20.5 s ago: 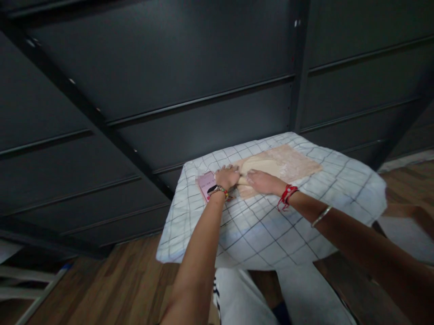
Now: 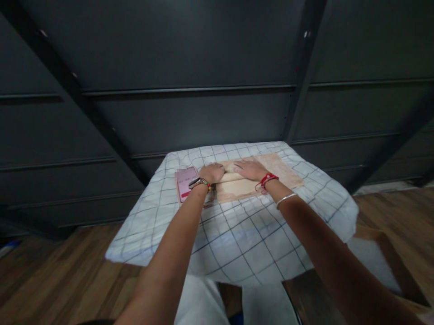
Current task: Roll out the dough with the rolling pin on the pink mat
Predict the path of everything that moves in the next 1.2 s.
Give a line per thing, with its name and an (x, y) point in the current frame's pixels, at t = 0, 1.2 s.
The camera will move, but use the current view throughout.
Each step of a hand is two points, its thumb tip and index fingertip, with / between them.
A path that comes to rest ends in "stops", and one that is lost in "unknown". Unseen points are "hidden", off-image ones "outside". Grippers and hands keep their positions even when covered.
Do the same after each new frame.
right hand: (234, 175)/(234, 168) (233, 166)/(232, 159)

